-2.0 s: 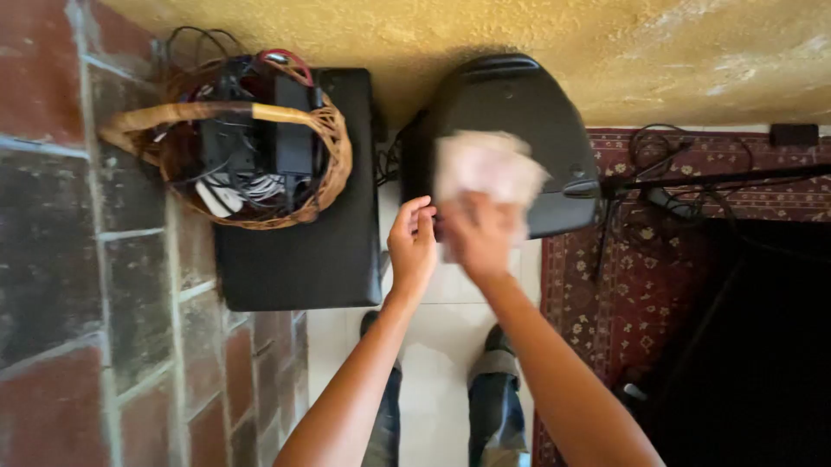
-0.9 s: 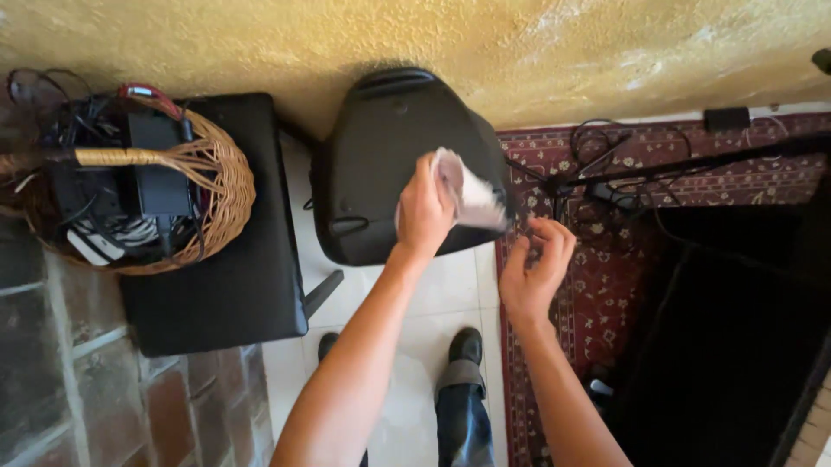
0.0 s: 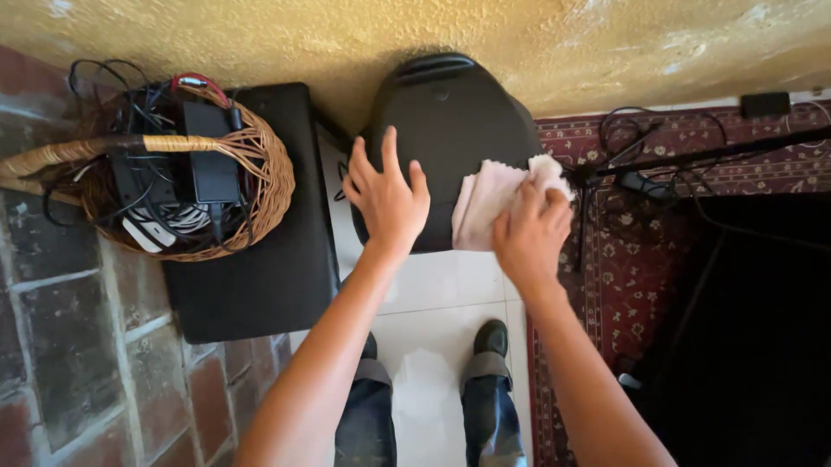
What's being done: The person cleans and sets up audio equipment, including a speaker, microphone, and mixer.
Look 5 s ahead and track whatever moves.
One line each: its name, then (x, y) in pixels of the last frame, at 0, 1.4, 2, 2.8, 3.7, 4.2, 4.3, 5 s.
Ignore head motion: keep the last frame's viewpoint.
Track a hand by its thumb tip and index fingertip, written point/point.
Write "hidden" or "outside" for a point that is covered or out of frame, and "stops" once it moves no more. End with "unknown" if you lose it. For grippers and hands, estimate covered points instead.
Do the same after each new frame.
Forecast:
pale pink cleaning cloth: (504, 201) (465, 146) (372, 235) hidden hidden hidden hidden hidden
left hand: (416, 166)/(393, 130) (394, 140)/(377, 109) (342, 279)/(334, 248) unknown
right hand: (516, 213)/(534, 182) (446, 168)/(448, 128) (381, 234)/(379, 199) unknown

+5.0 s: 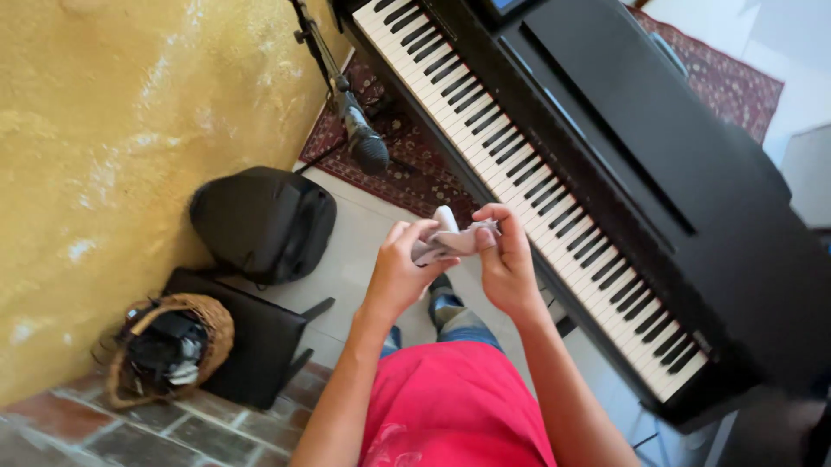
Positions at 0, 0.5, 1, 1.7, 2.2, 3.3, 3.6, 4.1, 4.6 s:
pale pink cleaning cloth: (453, 239) (486, 304) (563, 389) outside outside (670, 426) (668, 418) (558, 353) (370, 316)
left hand: (453, 259)/(434, 221) (480, 323)/(484, 292) (535, 354)/(544, 341) (697, 424)/(713, 426) (681, 418)/(689, 416) (634, 382)/(632, 340) (610, 403)/(620, 355) (500, 350)/(495, 311) (291, 313)/(277, 308)
right hand: (479, 230)/(478, 218) (511, 325)/(515, 318) (636, 420)/(632, 396) outside outside (729, 466)/(746, 457) (722, 465)/(744, 444) (624, 386)/(647, 366) (451, 318)/(462, 305)

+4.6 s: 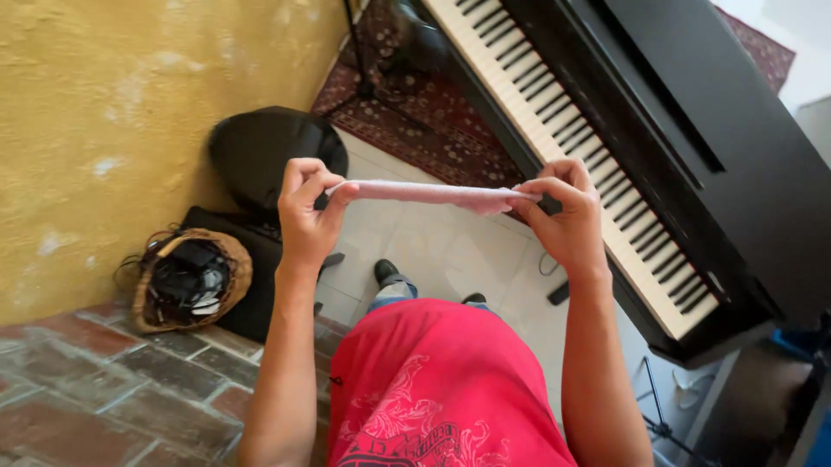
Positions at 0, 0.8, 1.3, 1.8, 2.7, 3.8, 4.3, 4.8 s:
pale pink cleaning cloth: (435, 195) (303, 169) (298, 188) (296, 155) (291, 130) (285, 177) (306, 140) (270, 233)
left hand: (360, 183)/(343, 183) (245, 182)/(252, 171) (227, 182)/(224, 176) (267, 165)/(259, 160) (251, 154)/(237, 149) (257, 214)/(241, 207) (269, 212)/(253, 203) (267, 236)/(265, 230)
right hand: (513, 202)/(526, 187) (288, 201)/(291, 140) (282, 186)/(286, 159) (279, 136)/(283, 120) (256, 126)/(243, 106) (267, 191)/(246, 183) (281, 152)/(266, 142) (262, 232)/(243, 231)

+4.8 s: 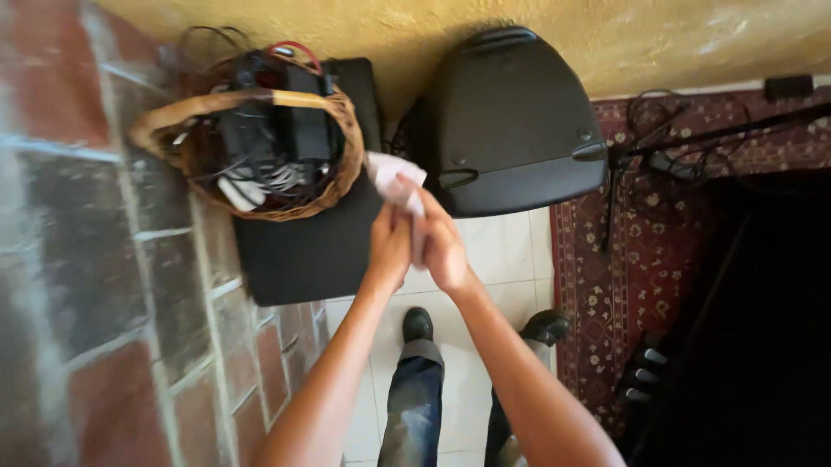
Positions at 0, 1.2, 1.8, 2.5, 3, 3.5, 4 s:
pale pink cleaning cloth: (403, 192) outside outside outside stops
right hand: (417, 216)/(399, 183) outside outside outside unknown

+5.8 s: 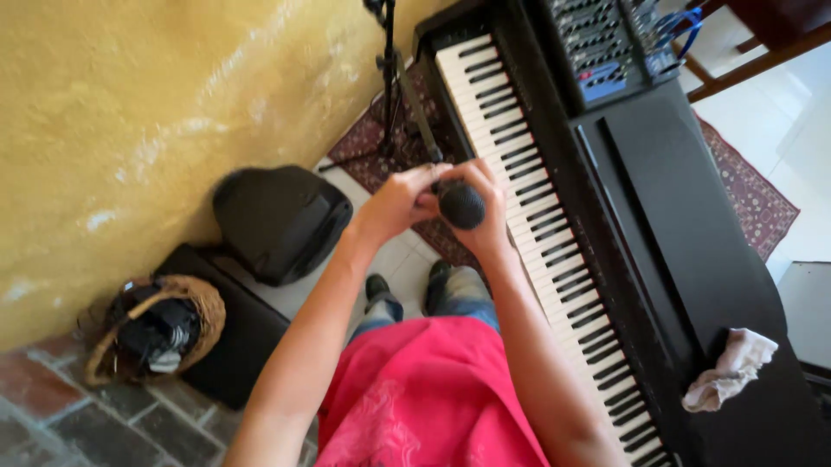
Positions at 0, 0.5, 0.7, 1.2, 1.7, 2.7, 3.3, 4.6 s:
black microphone: (456, 201) (454, 207) (466, 210) (540, 191) (559, 134) (570, 46) (566, 27) (680, 106)
left hand: (433, 206)/(448, 171) (437, 205)/(443, 170) (441, 207)/(447, 168) (489, 199)/(492, 168) (514, 191)/(507, 172) (524, 75)/(522, 52) (516, 39)/(520, 19) (645, 111)/(646, 107)
right hand: (426, 199)/(447, 178) (434, 201)/(441, 185) (442, 211)/(449, 192) (501, 187)/(520, 176) (514, 158)/(528, 129) (534, 60)/(543, 41) (525, 36)/(546, 18) (657, 110)/(656, 114)

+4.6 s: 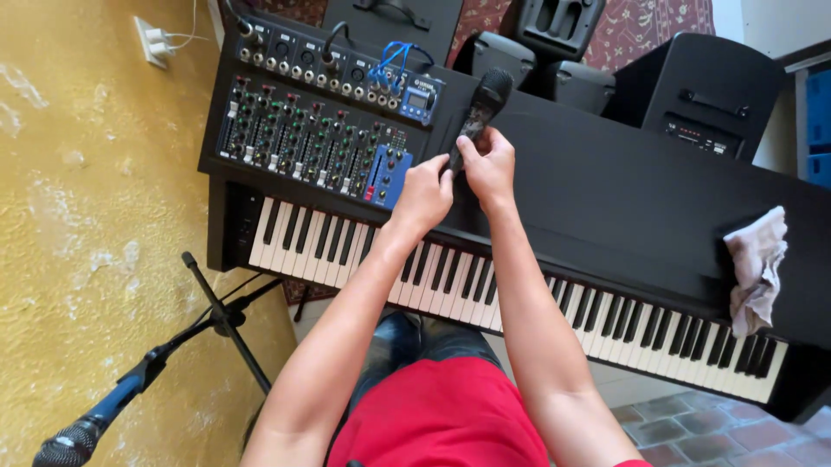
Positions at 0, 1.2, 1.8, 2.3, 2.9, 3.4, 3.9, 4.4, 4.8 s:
black microphone: (478, 114) (449, 110) (441, 116) stops
blue microphone with silver mesh head: (88, 425) (88, 425) (88, 425) (88, 425) (74, 425) (111, 390) (123, 381) (118, 384) (141, 391)
left hand: (451, 169)/(449, 154) (422, 161)/(424, 148) (316, 267)/(313, 247) outside (146, 418)/(119, 423) (162, 360)/(138, 360) (169, 354)/(152, 352) (154, 362)/(151, 359) (184, 332)/(180, 328)
right hand: (462, 136)/(466, 133) (434, 141)/(463, 129) (355, 254)/(355, 249) (168, 456)/(151, 455) (123, 415)/(68, 411) (104, 415)/(64, 412) (119, 402)/(79, 397) (113, 402)/(74, 401) (94, 442)/(38, 454)

